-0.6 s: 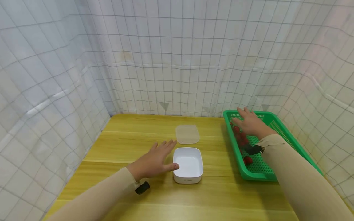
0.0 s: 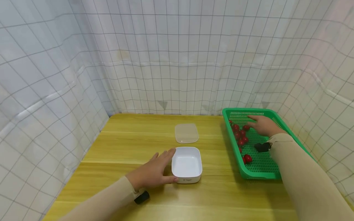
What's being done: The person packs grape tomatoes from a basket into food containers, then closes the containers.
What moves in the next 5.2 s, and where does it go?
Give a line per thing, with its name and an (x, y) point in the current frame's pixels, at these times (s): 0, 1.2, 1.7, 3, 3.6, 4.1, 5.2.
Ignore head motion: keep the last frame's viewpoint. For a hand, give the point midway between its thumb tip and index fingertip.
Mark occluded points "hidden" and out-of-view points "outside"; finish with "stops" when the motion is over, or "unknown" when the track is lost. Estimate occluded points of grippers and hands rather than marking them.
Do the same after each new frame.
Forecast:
red grape tomato: (246, 128) (246, 128) (247, 129) (248, 125) (241, 116) (221, 120) (191, 148)
right hand: (241, 120) (240, 130) (240, 131) (242, 127) (234, 118) (215, 120) (185, 150)

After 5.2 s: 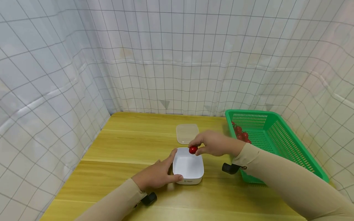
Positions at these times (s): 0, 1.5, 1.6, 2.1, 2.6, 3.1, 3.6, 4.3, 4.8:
red grape tomato: (193, 149) (188, 157) stops
right hand: (187, 152) (183, 149) (185, 145) (209, 126) (235, 128) (242, 141) (242, 144) stops

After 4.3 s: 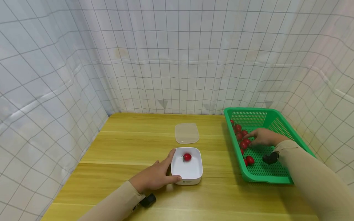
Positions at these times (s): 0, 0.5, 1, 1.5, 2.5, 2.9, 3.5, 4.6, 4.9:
red grape tomato: (247, 142) (247, 142) (247, 142) (247, 142) (250, 133) (247, 129) (234, 127) (204, 141) (199, 146)
right hand: (240, 143) (240, 143) (240, 143) (241, 143) (244, 135) (240, 130) (227, 129) (197, 144) (193, 147)

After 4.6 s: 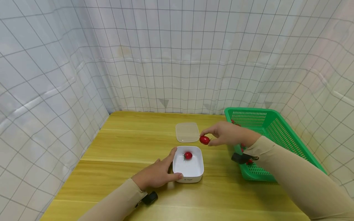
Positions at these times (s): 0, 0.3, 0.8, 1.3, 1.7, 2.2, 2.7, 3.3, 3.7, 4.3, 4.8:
red grape tomato: (205, 140) (200, 144) (196, 148) (195, 149) (194, 150) (190, 154) (177, 165) stops
right hand: (198, 142) (194, 146) (190, 150) (189, 151) (187, 152) (186, 152) (193, 145) (228, 124) (239, 135) (243, 154) (243, 157)

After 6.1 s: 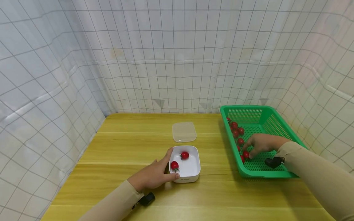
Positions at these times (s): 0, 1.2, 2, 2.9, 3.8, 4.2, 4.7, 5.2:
red grape tomato: (246, 154) (245, 151) (246, 144) (243, 129) (228, 126) (216, 130) (203, 138) (195, 146)
right hand: (240, 155) (239, 153) (237, 146) (234, 130) (220, 129) (209, 132) (196, 141) (189, 149)

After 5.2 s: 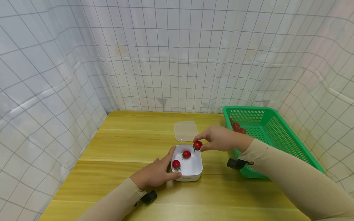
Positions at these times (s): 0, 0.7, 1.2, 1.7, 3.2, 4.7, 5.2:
red grape tomato: (197, 145) (194, 148) (190, 150) (187, 173) stops
red grape tomato: (245, 160) (245, 160) (245, 160) (245, 160) (245, 160) (252, 159) (252, 159)
right hand: (191, 148) (188, 150) (184, 152) (193, 143) (240, 159) (245, 160) (245, 159)

